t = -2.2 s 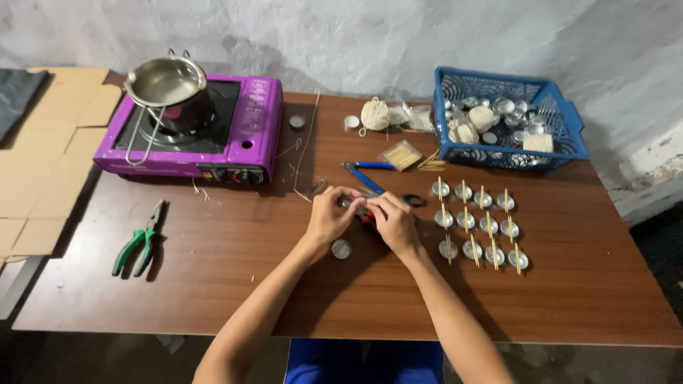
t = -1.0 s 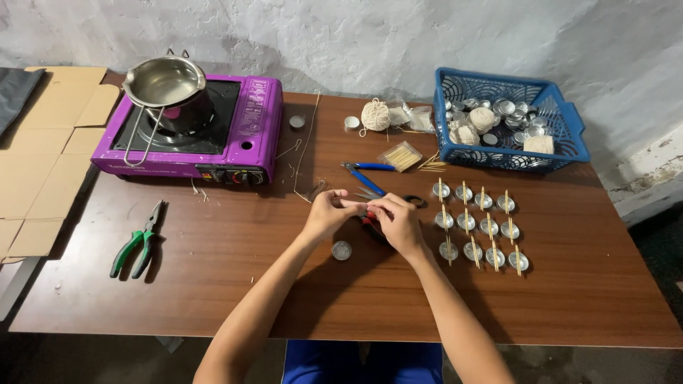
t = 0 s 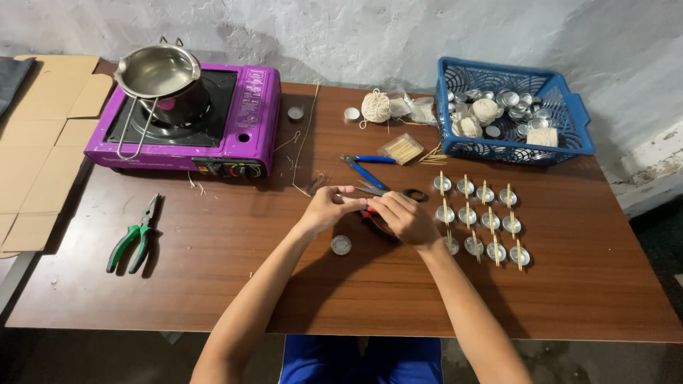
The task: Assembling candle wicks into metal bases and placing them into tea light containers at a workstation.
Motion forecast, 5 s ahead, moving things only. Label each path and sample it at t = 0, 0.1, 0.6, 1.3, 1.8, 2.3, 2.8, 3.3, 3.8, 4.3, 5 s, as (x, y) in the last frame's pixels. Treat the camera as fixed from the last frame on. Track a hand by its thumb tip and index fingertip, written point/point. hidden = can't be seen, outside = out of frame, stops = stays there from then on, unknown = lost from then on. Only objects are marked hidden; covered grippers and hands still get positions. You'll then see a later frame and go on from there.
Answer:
wooden stick wick holder: (363, 199) (363, 200) (360, 199) (331, 171) (339, 177) (348, 185) (347, 182) (341, 192) (356, 185) stops
left hand: (370, 204)/(357, 192) (370, 204)/(354, 191) (363, 203)/(349, 187) (334, 171)/(335, 163) (341, 180)/(337, 165) (349, 187)/(342, 165) (347, 185)/(324, 164) (349, 193)/(331, 165) (356, 187)/(359, 186) stops
right hand: (373, 205)/(369, 202) (373, 206)/(369, 202) (368, 202)/(366, 200) (366, 229)/(377, 211) (375, 215)/(387, 215) (378, 215)/(388, 221) (380, 215)/(390, 222) (376, 218)/(387, 223) (376, 216)/(387, 222) (376, 214)/(383, 222) (375, 212)/(381, 224)

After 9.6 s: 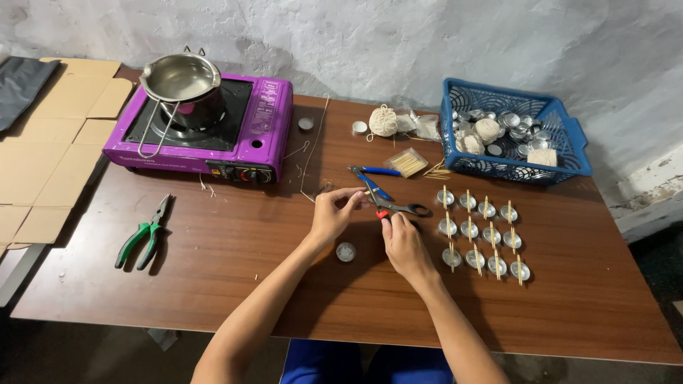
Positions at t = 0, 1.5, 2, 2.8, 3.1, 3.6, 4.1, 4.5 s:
red and black pliers: (381, 213) (382, 214) (384, 210) (373, 231) stops
wooden stick wick holder: (363, 193) (363, 193) (357, 182) (335, 178) (336, 177) (343, 184) (369, 197) (372, 198)
short wick piece: (343, 220) (343, 220) (343, 220) (343, 220) (343, 220) (350, 215) (379, 203) (379, 201)
left hand: (362, 194)/(367, 188) (363, 192)/(368, 185) (351, 184)/(358, 175) (336, 182)/(339, 173) (339, 179)/(342, 174) (336, 178)/(336, 174) (361, 193)/(360, 190) (362, 194)/(362, 194)
right hand: (382, 222)/(391, 232) (383, 220)/(389, 229) (388, 217)/(394, 227) (367, 243)/(386, 239) (353, 230)/(353, 220) (355, 219)/(353, 215) (381, 204)/(382, 199) (382, 202)/(383, 198)

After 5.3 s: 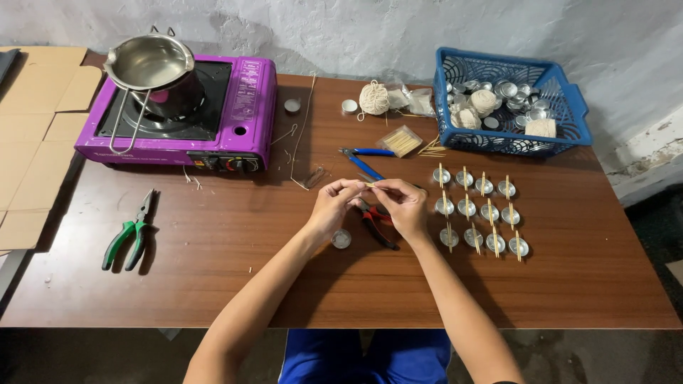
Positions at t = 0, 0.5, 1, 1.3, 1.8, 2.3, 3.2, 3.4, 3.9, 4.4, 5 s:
wooden stick wick holder: (369, 186) (372, 185) (369, 188) (371, 190) (371, 190) (366, 190) (346, 232) (342, 238) stops
left hand: (365, 184)/(365, 184) (366, 184)/(365, 184) (368, 192)/(363, 187) (372, 191)/(367, 190) (369, 189)/(365, 192) (365, 190)/(362, 189) (345, 219)/(344, 213) (342, 227)/(341, 217) (339, 227)/(339, 218) (338, 228)/(339, 219) (333, 237)/(334, 221)
right hand: (374, 189)/(375, 185) (372, 191)/(372, 183) (372, 189)/(373, 184) (373, 190)/(374, 186) (371, 188)/(374, 188) (369, 190)/(371, 189) (347, 244)/(347, 247) (343, 251)/(344, 252) (343, 253)/(343, 251) (339, 259)/(346, 251) (349, 256)/(350, 232)

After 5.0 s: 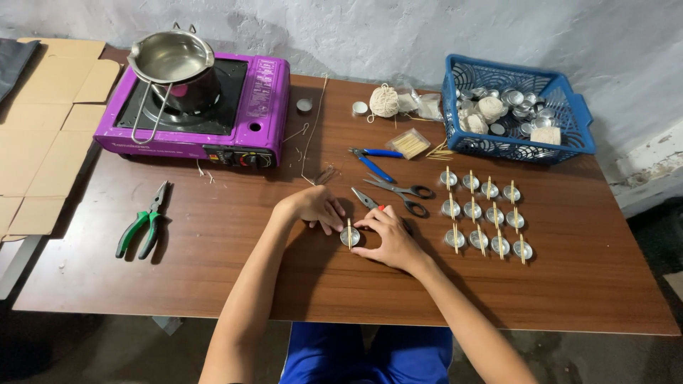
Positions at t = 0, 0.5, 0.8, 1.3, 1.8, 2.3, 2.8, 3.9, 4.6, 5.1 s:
metal tea light cup: (349, 237) (350, 236) (369, 231) (499, 201) (539, 198) (532, 196) stops
metal tea light cup: hidden hidden hidden hidden hidden hidden hidden hidden (529, 91) (491, 115)
wooden stick wick holder: (349, 235) (350, 233) (368, 228) (498, 199) (539, 196) (533, 194) stops
left hand: (340, 232)/(341, 217) (339, 231)/(341, 218) (342, 226)/(341, 215) (364, 201)/(354, 205) (364, 197)/(355, 202) (366, 197)/(358, 202) (373, 192)/(368, 193) (382, 194)/(372, 195) (382, 194)/(371, 195) (326, 164)/(326, 150)
right hand: (356, 252)/(357, 229) (354, 249)/(356, 230) (374, 245)/(376, 225) (500, 215)/(505, 196) (540, 210)/(546, 194) (533, 208)/(537, 191) (561, 171)/(562, 161) (509, 110)/(508, 105) (529, 106)/(531, 101) (490, 115)/(493, 102)

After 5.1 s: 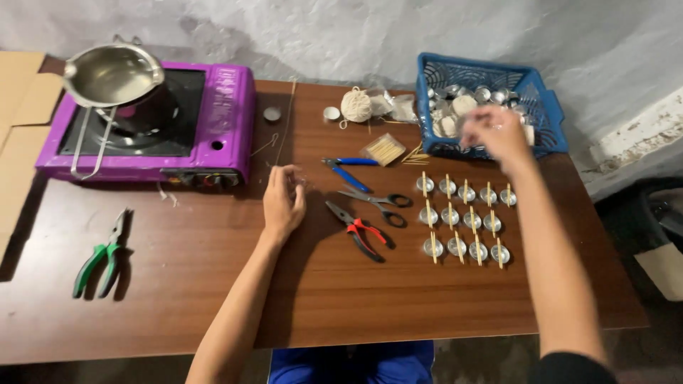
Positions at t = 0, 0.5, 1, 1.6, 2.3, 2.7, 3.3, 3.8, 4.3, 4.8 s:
blue wire cutters: (346, 169) (346, 169) (346, 169) (347, 171) (349, 204) (346, 209) (346, 206) (358, 200) (374, 185) (373, 195)
metal tea light cup: (467, 128) (324, 256) stops
thin metal wire: (299, 191) (297, 190) (294, 190) (300, 189) (307, 191) (314, 191) (314, 190) (298, 184) (301, 186) hidden
left hand: (299, 185)/(298, 171) (304, 200)/(299, 190) (305, 188)/(296, 172) (311, 191)/(290, 166) (318, 190)/(299, 170) (321, 192)/(302, 171) (319, 191)/(300, 170) (310, 189)/(295, 171) (310, 188)/(303, 177) (299, 182)/(296, 176)
right hand: (466, 128)/(470, 114) (325, 251)/(327, 244) (349, 199)/(360, 164) (345, 182)/(360, 162) (344, 212)/(345, 200) (340, 213)/(341, 205) (344, 214)/(346, 207) (352, 214)/(359, 202) (370, 197)/(383, 182) (354, 160)/(353, 151)

